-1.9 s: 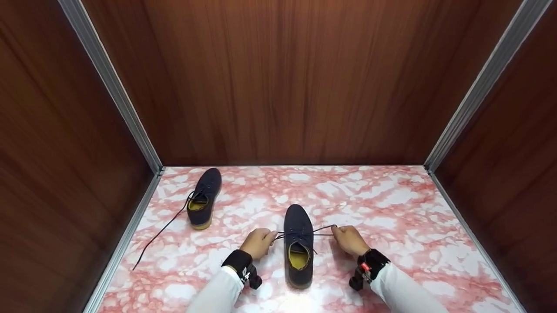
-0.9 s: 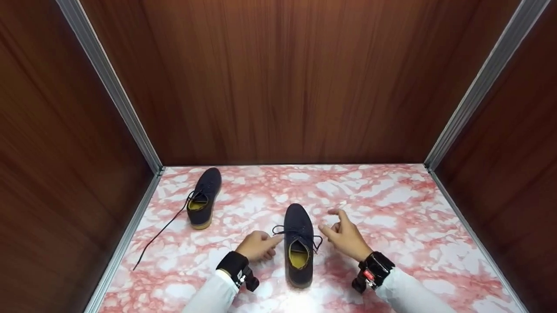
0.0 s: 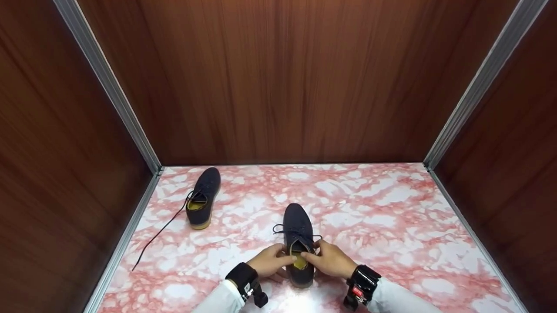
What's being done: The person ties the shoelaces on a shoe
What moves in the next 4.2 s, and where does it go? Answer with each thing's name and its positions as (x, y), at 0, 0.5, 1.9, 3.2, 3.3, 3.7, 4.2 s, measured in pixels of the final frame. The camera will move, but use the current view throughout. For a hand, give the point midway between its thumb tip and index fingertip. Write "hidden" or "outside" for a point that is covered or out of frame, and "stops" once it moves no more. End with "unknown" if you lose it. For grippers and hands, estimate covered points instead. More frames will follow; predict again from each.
navy lace-up shoe with yellow lining: (298, 243) (304, 223) (313, 187) stops
left hand: (300, 252) (309, 235) (311, 195) (282, 195) (276, 195) (252, 195) (209, 189)
right hand: (311, 249) (316, 231) (326, 191) (324, 193) (321, 193) (306, 196) (286, 199)

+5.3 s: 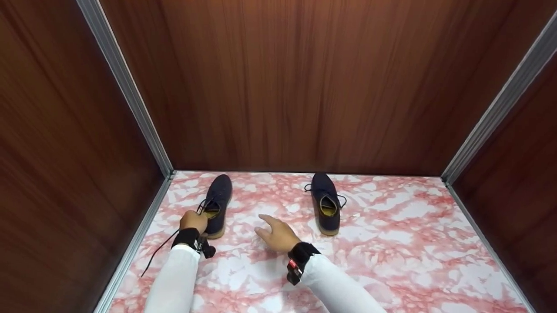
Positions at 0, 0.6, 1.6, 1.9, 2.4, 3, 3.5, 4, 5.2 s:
navy lace-up shoe with yellow lining: (217, 204) (238, 217) (272, 228) (282, 235) (294, 252) (305, 265) (311, 268) stops
left hand: (208, 214) (225, 229) (262, 242) (271, 247) (286, 254) (300, 264) (306, 267) stops
right hand: (261, 218) (266, 215) (281, 218) (291, 225) (306, 242) (318, 255) (324, 260) (325, 267) (336, 228)

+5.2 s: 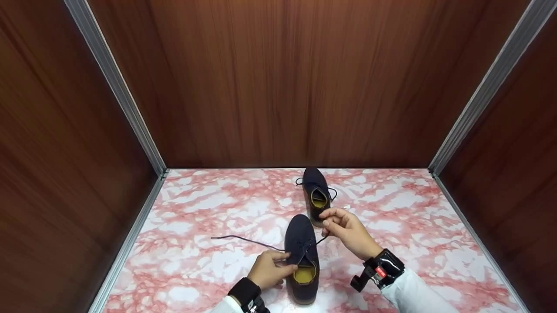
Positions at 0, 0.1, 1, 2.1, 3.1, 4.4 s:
left hand: (298, 258) (298, 258) (296, 254) (280, 219) (294, 218) (307, 217)
right hand: (325, 218) (329, 214) (352, 219) (346, 228) (348, 224) (350, 220)

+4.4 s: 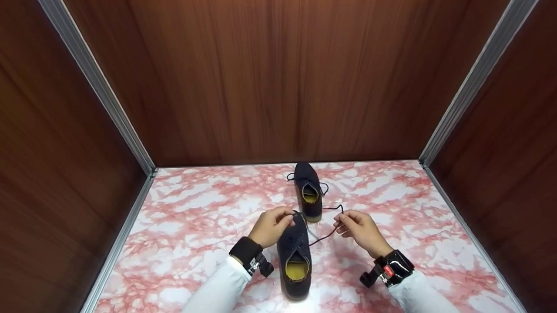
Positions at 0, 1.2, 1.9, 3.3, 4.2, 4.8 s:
left hand: (298, 213) (298, 220) (300, 222) (308, 225) (310, 226) (306, 224)
right hand: (341, 215) (328, 201) (327, 198) (313, 193) (299, 189) (325, 214)

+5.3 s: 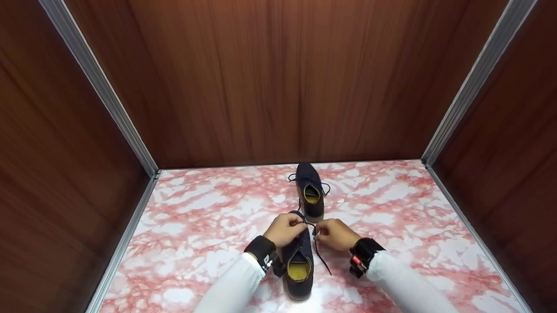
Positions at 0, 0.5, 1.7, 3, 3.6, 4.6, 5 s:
left hand: (310, 224) (309, 221) (312, 233) (298, 218) (300, 214) stops
right hand: (320, 234) (321, 234) (325, 229) (326, 223) (325, 211) (309, 221) (303, 235)

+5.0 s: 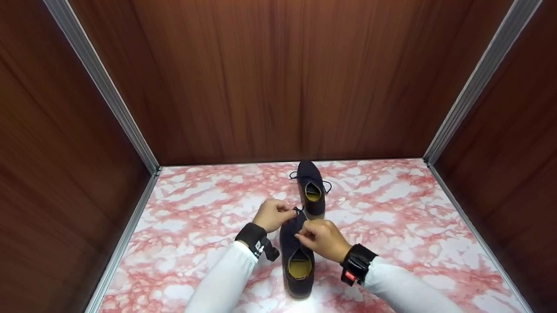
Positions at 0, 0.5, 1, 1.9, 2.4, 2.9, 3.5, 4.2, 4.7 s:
left hand: (299, 211) (295, 215) (291, 220) (289, 227) (289, 227) (283, 215) (294, 216) (285, 213) (279, 205)
right hand: (305, 233) (304, 233) (308, 229) (308, 218) (303, 226) (306, 225) (304, 225) (310, 219) (323, 197)

